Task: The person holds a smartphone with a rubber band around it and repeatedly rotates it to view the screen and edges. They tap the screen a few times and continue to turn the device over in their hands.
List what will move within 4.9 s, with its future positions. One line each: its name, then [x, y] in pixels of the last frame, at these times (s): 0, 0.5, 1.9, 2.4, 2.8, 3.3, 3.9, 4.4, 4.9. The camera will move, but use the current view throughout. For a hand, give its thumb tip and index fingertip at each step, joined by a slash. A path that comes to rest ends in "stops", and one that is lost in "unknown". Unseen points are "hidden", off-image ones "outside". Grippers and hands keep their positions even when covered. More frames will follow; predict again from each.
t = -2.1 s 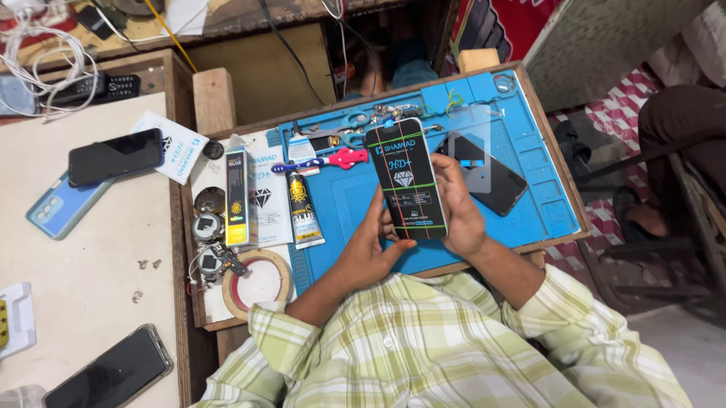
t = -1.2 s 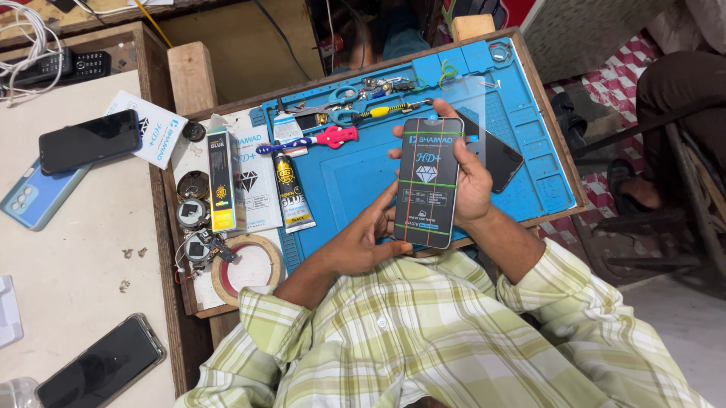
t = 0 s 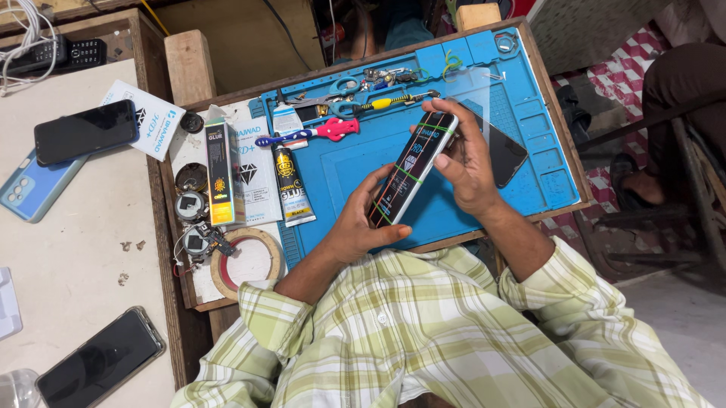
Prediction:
right hand: [440, 157]/[438, 102] [440, 142]/[434, 106] [431, 151]/[432, 95] [433, 163]/[436, 92] [428, 162]/[432, 98] [436, 162]/[432, 93] [430, 165]/[431, 93] stops

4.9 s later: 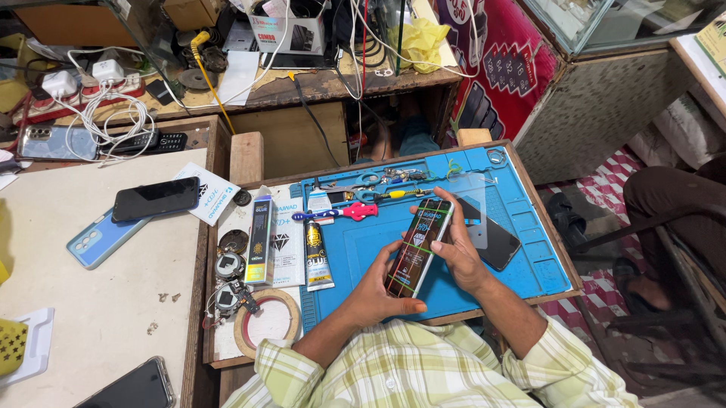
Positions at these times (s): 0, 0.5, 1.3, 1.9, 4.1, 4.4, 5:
smartphone with printed screen protector and rubber bands: [419, 249] [420, 250] [421, 250] [417, 256] [415, 240] [404, 237] [390, 232]
left hand: [423, 308]/[406, 242] [424, 312]/[405, 242] [423, 313]/[406, 241] [423, 320]/[407, 241] [428, 292]/[408, 239] [422, 288]/[401, 235] [413, 280]/[386, 229]

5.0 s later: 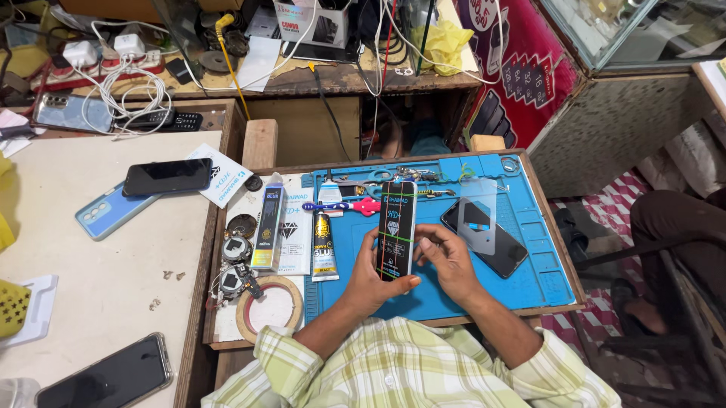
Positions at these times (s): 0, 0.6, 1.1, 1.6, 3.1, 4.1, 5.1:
smartphone with printed screen protector and rubber bands: [396, 231] [412, 241] [414, 245] [418, 246] [418, 246] [417, 238] [416, 233]
left hand: [416, 280]/[393, 228] [423, 295]/[407, 236] [422, 301]/[408, 243] [427, 305]/[407, 242] [430, 306]/[407, 241] [432, 292]/[403, 230] [422, 287]/[389, 222]
right hand: [422, 241]/[411, 231] [446, 242]/[427, 199] [439, 257]/[431, 187] [435, 256]/[429, 190] [438, 257]/[431, 190] [443, 251]/[428, 202] [425, 248]/[420, 207]

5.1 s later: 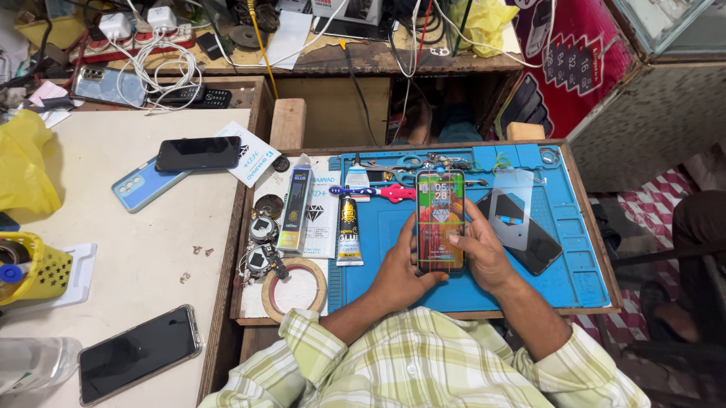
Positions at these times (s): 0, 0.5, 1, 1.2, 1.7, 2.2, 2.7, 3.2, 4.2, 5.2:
right hand: [450, 238]/[447, 196] [446, 242]/[453, 191] [446, 240]/[457, 192] [448, 242]/[457, 192] [452, 241]/[455, 194] [439, 253]/[459, 189] [451, 231]/[454, 191] [440, 240]/[455, 187] [453, 221]/[451, 192] [450, 220]/[447, 193]

